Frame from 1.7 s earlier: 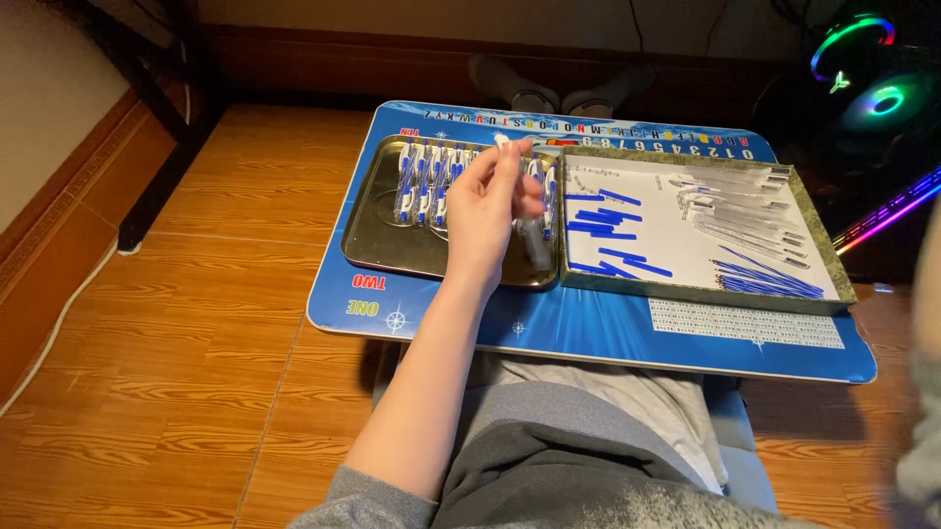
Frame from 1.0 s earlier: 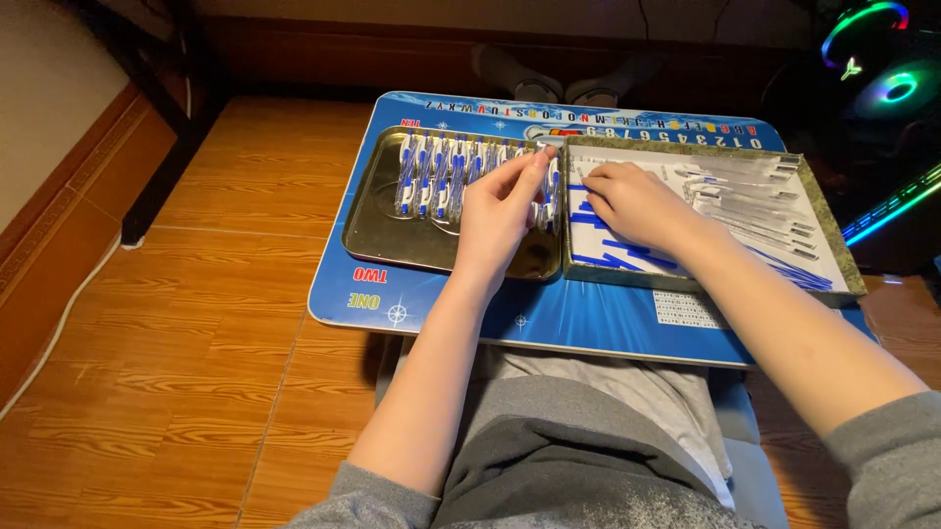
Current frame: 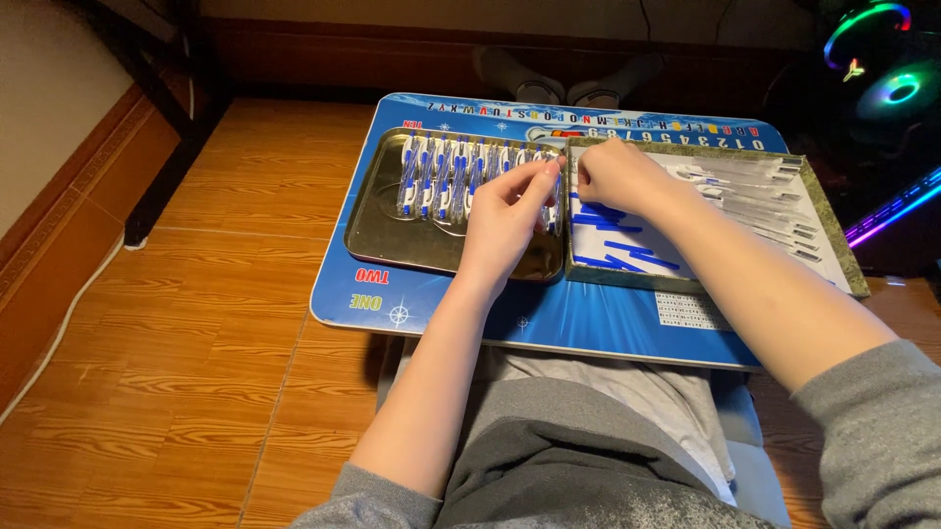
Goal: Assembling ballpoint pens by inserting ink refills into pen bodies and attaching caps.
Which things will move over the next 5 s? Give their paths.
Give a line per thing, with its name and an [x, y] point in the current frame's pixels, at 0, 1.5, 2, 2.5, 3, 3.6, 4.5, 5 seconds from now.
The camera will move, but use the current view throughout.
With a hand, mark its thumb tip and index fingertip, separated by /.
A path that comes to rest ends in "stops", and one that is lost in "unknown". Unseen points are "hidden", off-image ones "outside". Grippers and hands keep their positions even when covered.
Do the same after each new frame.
clear pen barrel with white clip: [540, 203] [537, 198] [534, 198] [531, 197] [531, 199] [565, 223] [578, 227] [584, 234]
thin blue ink refill: hidden hidden hidden hidden [773, 282] [682, 222] [649, 218] [644, 225]
left hand: [552, 169]/[560, 159] [560, 181]/[564, 173] [560, 183]/[563, 172] [561, 184]/[564, 173] [561, 184]/[564, 177] [610, 213]/[617, 216] [622, 218]/[625, 224] [626, 228]/[629, 230]
right hand: [578, 191]/[590, 196] [756, 191]/[768, 194] [759, 189]/[768, 176] [766, 185]/[782, 179] [741, 276]/[751, 284] [683, 228]/[669, 231] [672, 225]/[648, 227] [666, 211]/[648, 210]

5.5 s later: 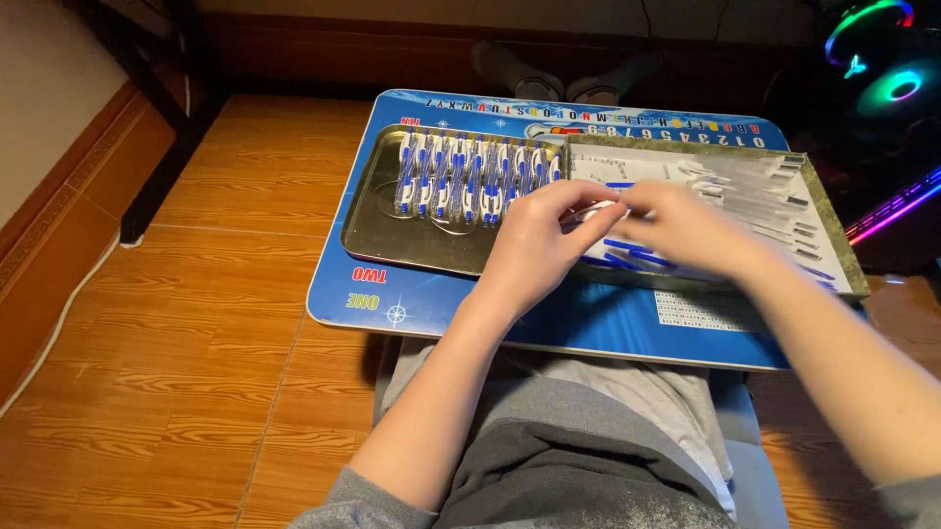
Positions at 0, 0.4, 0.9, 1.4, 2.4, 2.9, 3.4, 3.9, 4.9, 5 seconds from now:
clear pen barrel with white clip: [570, 220] [564, 221] [557, 214] [563, 214] [559, 213] [557, 194] [496, 176] [402, 148] [393, 178] [393, 179]
blue plastic pen plunger: hidden hidden [606, 215] [644, 177] [617, 177] [581, 165] [507, 151] [394, 106] hidden hidden
left hand: [616, 213]/[620, 197] [613, 213]/[615, 196] [596, 206]/[601, 189] [606, 202]/[611, 194] [609, 186]/[607, 177] [575, 188]/[574, 149] [511, 161]/[526, 144] [413, 123]/[413, 103] [390, 190]/[392, 185] [392, 188]/[392, 182]
right hand: [613, 231]/[612, 222] [589, 256]/[599, 249] [606, 246]/[599, 232] [629, 181]/[619, 179] [623, 167]/[630, 161] [642, 186]/[617, 181] [633, 204]/[617, 194] [630, 210]/[614, 201] stops

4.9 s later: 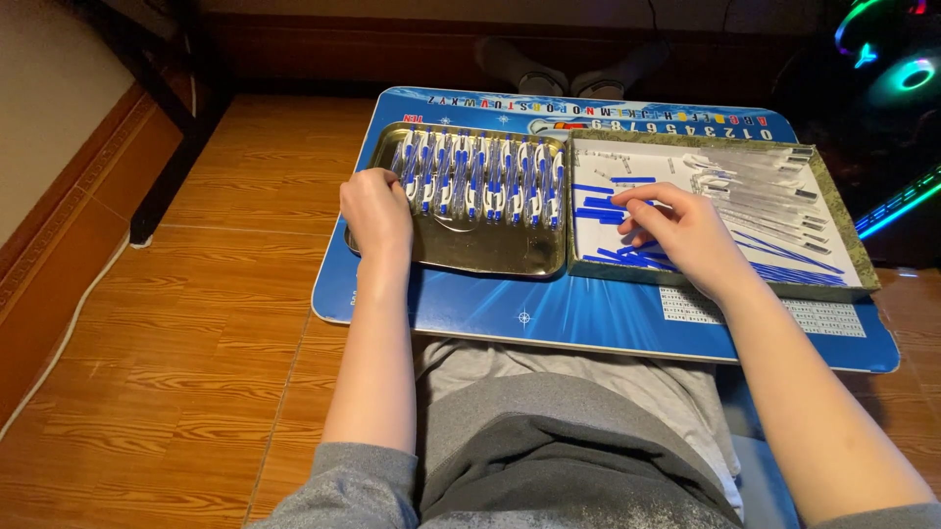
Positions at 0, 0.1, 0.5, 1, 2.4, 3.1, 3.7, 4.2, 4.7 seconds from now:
clear pen barrel with white clip: hidden hidden hidden hidden [567, 139] [525, 141] [525, 139] [528, 148] [511, 238]
left hand: [391, 189]/[393, 183] [393, 186]/[393, 180] [402, 178]/[400, 181] [403, 167]/[405, 183] [534, 172]/[548, 156] [511, 162]/[509, 151] [513, 166]/[510, 149] [518, 167]/[517, 151] [472, 147]/[504, 181]
right hand: [629, 205]/[614, 200] [630, 204]/[614, 198] [631, 204]/[614, 199] [678, 197]/[675, 191] [608, 157]/[593, 131] [614, 162]/[616, 170] [617, 159]/[609, 154] [614, 167]/[605, 156] [607, 133]/[613, 106]

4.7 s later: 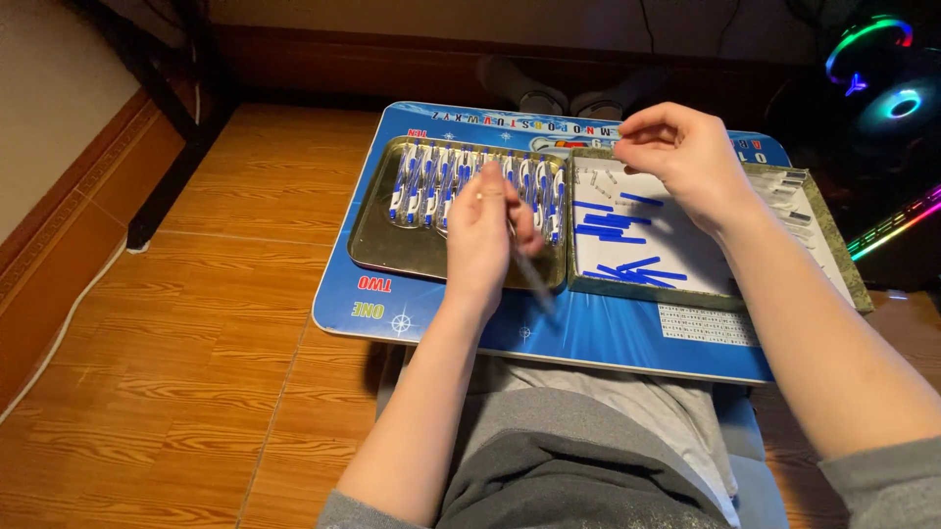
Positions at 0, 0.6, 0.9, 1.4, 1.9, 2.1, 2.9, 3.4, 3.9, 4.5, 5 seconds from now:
clear pen barrel with white clip: [520, 253] [538, 224] [546, 221] [544, 227] [545, 226] [546, 224] [540, 214] [547, 220] stops
left hand: [484, 164]/[514, 197] [580, 203]/[580, 189] [584, 201]/[586, 181] [591, 202]/[590, 188] [590, 203]/[592, 195] [589, 201]/[594, 190] [578, 190]/[580, 173] [585, 207]/[586, 186] [588, 217]/[591, 190] [577, 210]/[588, 188] [580, 213]/[593, 193]
right hand: [614, 154]/[620, 128] [581, 189]/[579, 147] [590, 188]/[586, 144] [584, 188]/[584, 148] [579, 186]/[578, 153] [581, 178]/[580, 146] unknown

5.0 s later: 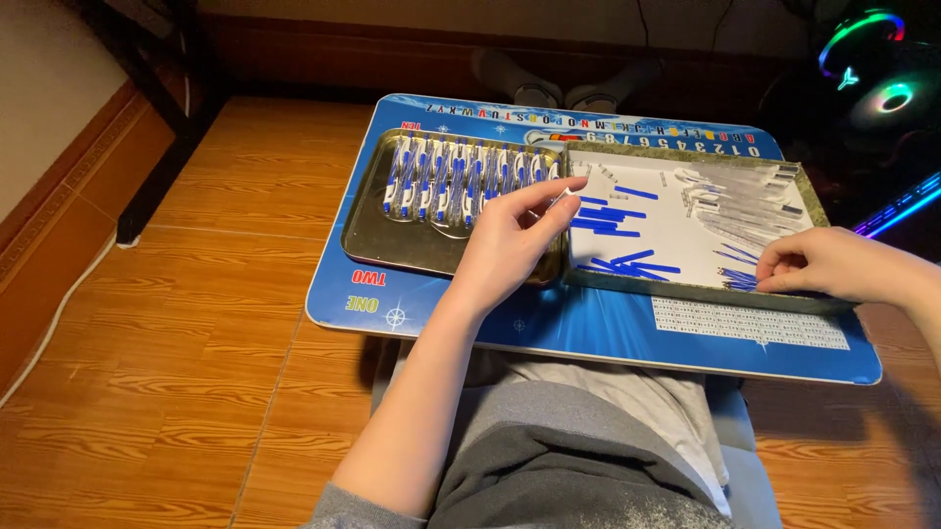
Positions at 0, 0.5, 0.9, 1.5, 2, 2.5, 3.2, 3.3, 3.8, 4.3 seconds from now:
clear pen barrel with white clip: [538, 215] [566, 231] [581, 241] [585, 248] [588, 248] [604, 259] [588, 244] [586, 245] [569, 237] [564, 234]
thin blue ink refill: [770, 282] [686, 236] [676, 241] [673, 248] [669, 240] [654, 246] hidden hidden hidden hidden
blue plastic pen plunger: hidden hidden hidden hidden hidden hidden hidden hidden [620, 213] [643, 204]
left hand: [573, 203]/[586, 183] [607, 223]/[616, 223] [625, 233]/[631, 231] [632, 238]/[639, 240] [630, 245]/[631, 247] [644, 259]/[644, 248] [627, 240]/[632, 222] [625, 239]/[631, 221] [608, 232]/[611, 212] [605, 220]/[611, 212]
right hand: [759, 285]/[763, 296] [688, 244]/[673, 245] [683, 247]/[663, 248] [683, 247]/[663, 257] [697, 235]/[677, 241] [673, 238]/[644, 221] [602, 247]/[599, 232] [610, 246]/[609, 237] [608, 229]/[608, 212] [632, 205]/[616, 210]

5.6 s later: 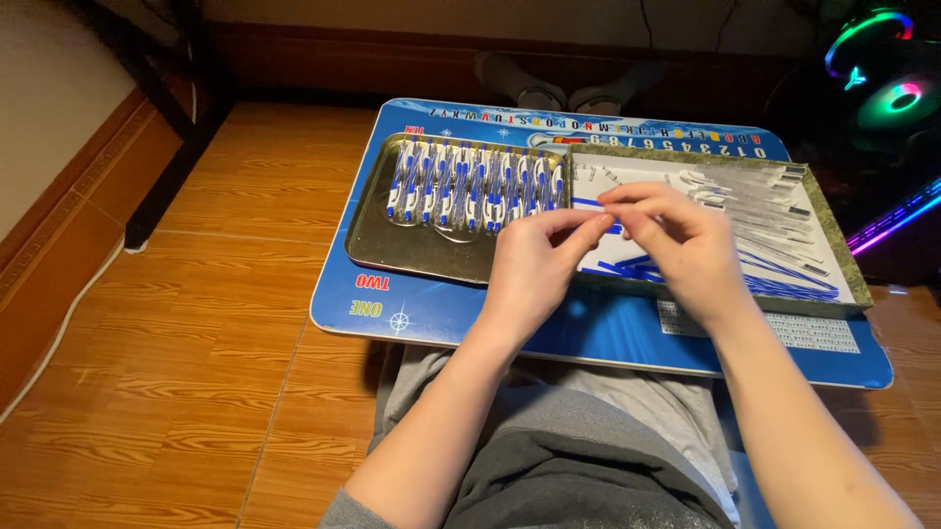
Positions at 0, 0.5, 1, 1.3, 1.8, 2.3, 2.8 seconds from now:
clear pen barrel with white clip: [563, 235] [456, 175] [373, 180] [389, 173] [388, 170] [390, 168] [391, 156]
blue plastic pen plunger: [612, 216] [477, 145] [384, 151] hidden hidden hidden hidden
left hand: [609, 218]/[610, 212] [469, 163]/[478, 158] [373, 184]/[371, 169] [384, 194]/[385, 187] [397, 184]/[393, 194] [405, 173]/[404, 199] [405, 172]/[402, 178]
right hand: [622, 214]/[616, 230] [653, 195]/[622, 198] [651, 201]/[623, 205] [653, 204]/[624, 207] [648, 209]/[622, 214] [697, 216]/[695, 203] [709, 230]/[720, 220]

